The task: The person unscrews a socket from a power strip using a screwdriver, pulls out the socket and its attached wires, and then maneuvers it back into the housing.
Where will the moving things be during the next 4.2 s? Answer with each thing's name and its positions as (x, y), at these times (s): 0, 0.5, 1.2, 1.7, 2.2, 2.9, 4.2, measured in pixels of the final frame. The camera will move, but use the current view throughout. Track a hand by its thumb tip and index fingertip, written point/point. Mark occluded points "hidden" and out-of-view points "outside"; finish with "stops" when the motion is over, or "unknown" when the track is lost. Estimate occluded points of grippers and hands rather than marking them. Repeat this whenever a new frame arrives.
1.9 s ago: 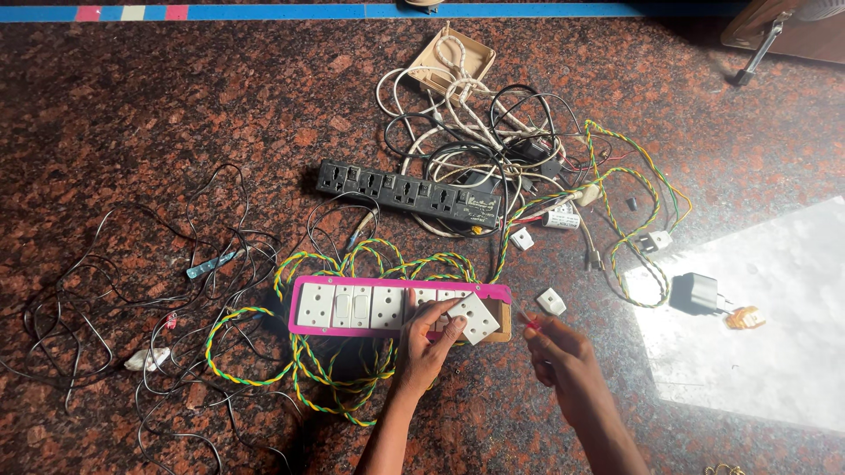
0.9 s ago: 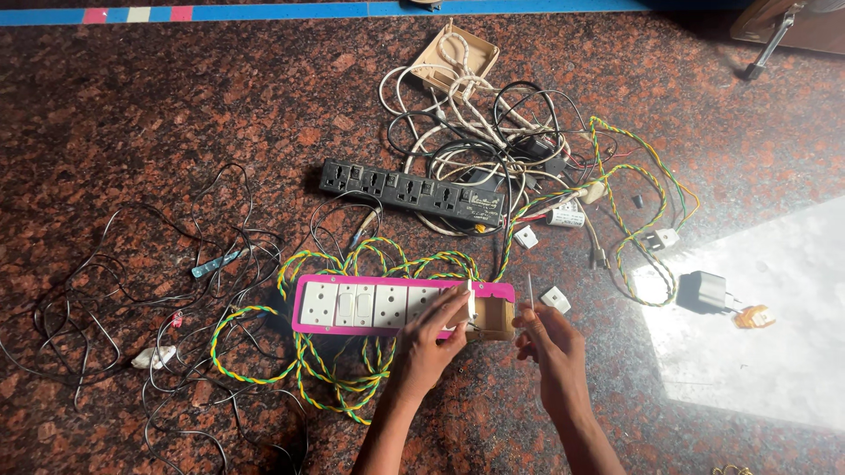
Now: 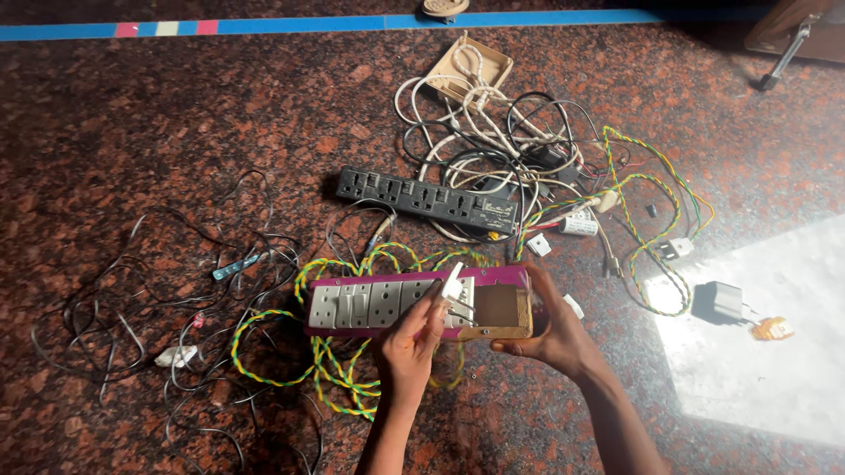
pink power strip with yellow-green cord: (419, 303) (412, 303) (389, 313) (397, 302) (414, 300) stops
white square socket module: (452, 284) (420, 282) (396, 306) (408, 324) (432, 320) (433, 315) (442, 321)
red-handled screwdriver: (527, 323) (513, 313) (487, 295) (497, 307) (520, 299) (520, 294) (530, 306)
left hand: (440, 311)/(433, 293) (407, 312)/(412, 297) (404, 320)/(391, 294) (399, 319)/(405, 308) (422, 314)/(434, 295) (409, 316)/(409, 304) (431, 307)/(437, 321)
right hand: (495, 354)/(519, 262) (484, 354)/(500, 244) (468, 352)/(466, 245) (472, 349)/(494, 251) (478, 354)/(514, 265) (484, 349)/(514, 265) (506, 332)/(512, 303)

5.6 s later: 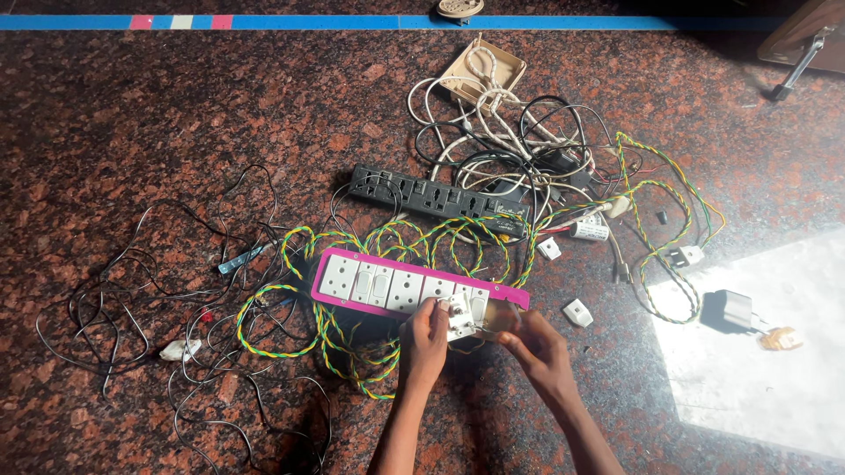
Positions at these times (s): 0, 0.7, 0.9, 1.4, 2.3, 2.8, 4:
red-handled screwdriver: (516, 321) (494, 338) (496, 337) (496, 336) (501, 326) (474, 353) (490, 354)
left hand: (446, 303)/(444, 312) (446, 302)/(443, 316) (447, 302)/(445, 315) (449, 305)/(446, 316) (448, 305)/(444, 314) (444, 305)/(444, 314) (449, 305)/(447, 293)
right hand: (504, 337)/(506, 331) (503, 352)/(499, 343) (503, 350)/(500, 341) (502, 343)/(501, 336) (488, 331)/(493, 309) (476, 361)/(477, 361) (501, 359)/(480, 352)

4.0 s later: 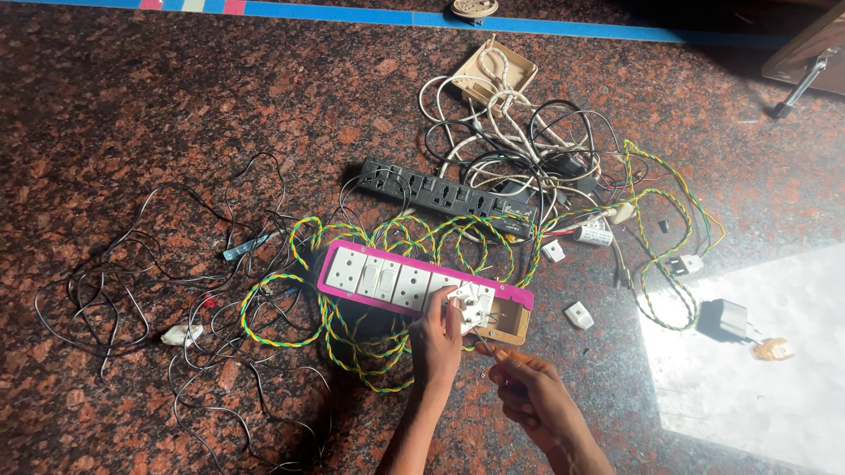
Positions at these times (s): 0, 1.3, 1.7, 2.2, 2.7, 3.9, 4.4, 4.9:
red-handled screwdriver: (492, 351) (487, 348) (489, 334) (489, 332) (495, 348) (491, 342) stops
right hand: (503, 356)/(482, 348) (499, 353)/(482, 347) (507, 370)/(492, 324) (503, 352)/(494, 328) (512, 354)/(494, 349) (503, 354)/(497, 340) (500, 385)/(490, 341) (499, 350)/(485, 345)

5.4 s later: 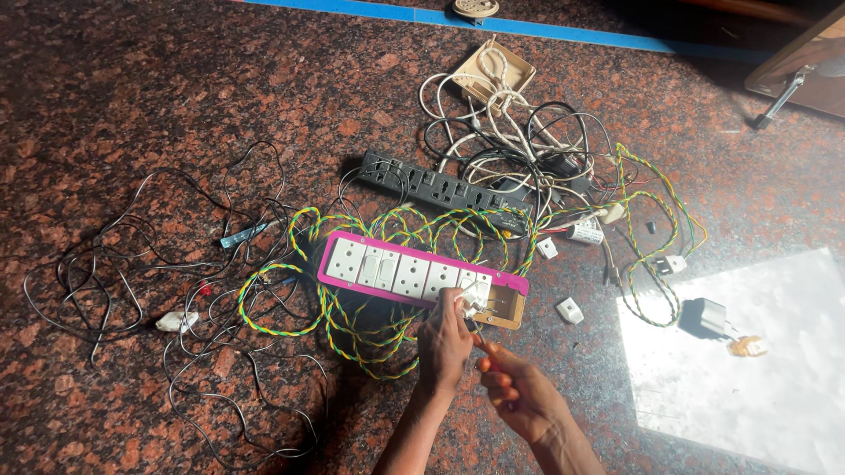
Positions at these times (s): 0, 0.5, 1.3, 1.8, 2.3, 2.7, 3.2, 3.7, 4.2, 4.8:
red-handled screwdriver: (486, 344) (491, 330) (491, 343) (491, 345) (493, 344) (493, 341) (484, 334) (493, 345) (497, 335) (495, 327)
right hand: (493, 347)/(476, 340) (512, 357)/(498, 323) (496, 356)/(490, 340) (502, 350)/(487, 342) (501, 352)/(484, 342) (501, 345)/(487, 337) (502, 369)/(486, 329) (499, 345)/(484, 347) (504, 340)/(506, 331) (476, 321)/(484, 315)

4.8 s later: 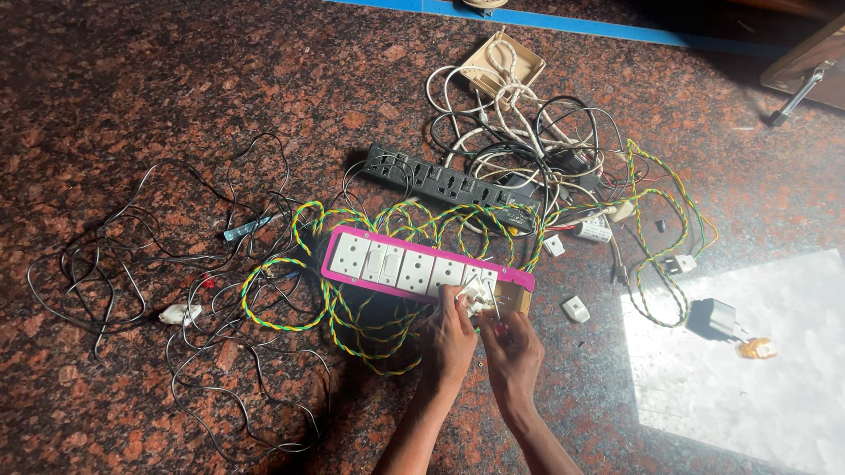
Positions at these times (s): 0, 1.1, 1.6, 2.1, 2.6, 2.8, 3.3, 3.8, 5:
white square socket module: (474, 297) (473, 297) (473, 296) (474, 298) (473, 299) (476, 302) (472, 301) (471, 300) (438, 339)
red-handled screwdriver: (500, 327) (501, 325) (499, 325) (496, 327) (498, 331) (501, 334) (502, 336) (548, 334) (492, 323)
left hand: (464, 297)/(460, 293) (463, 298)/(459, 292) (463, 297)/(458, 292) (463, 298)/(459, 293) (463, 298)/(460, 295) (465, 299)/(462, 295) (466, 300)/(460, 295) (456, 294)/(458, 287) (428, 334)/(424, 326)
right hand: (481, 321)/(489, 315) (480, 321)/(490, 317) (480, 322)/(486, 319) (482, 325)/(490, 315) (482, 323)/(490, 319) (491, 329)/(497, 317) (488, 326)/(495, 316) (534, 329)/(541, 325) (483, 327)/(486, 322)

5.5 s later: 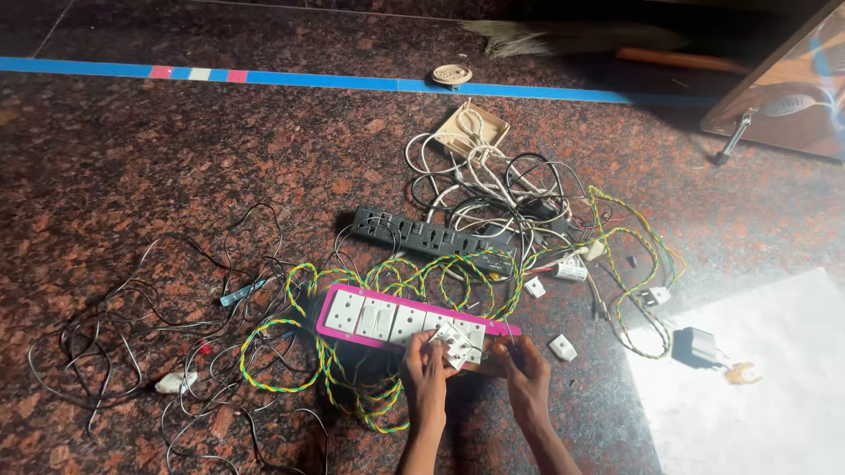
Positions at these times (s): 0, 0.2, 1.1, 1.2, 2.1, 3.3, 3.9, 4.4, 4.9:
red-handled screwdriver: (512, 342) (538, 342) (512, 345) (517, 346) (516, 353) (495, 378) (510, 387) (527, 380) (527, 380)
left hand: (437, 340)/(438, 334) (438, 339)/(441, 333) (443, 327)/(450, 327) (444, 327)/(450, 325) (447, 330)/(452, 325) (447, 329)/(453, 325) (450, 328)/(451, 319) stops
right hand: (499, 348)/(498, 344) (540, 344)/(540, 334) (499, 352)/(498, 347) (502, 348)/(501, 348) (507, 350)/(505, 344) (508, 384)/(484, 373) (515, 382)/(530, 357) (475, 347)/(475, 335) (521, 354)/(521, 342)

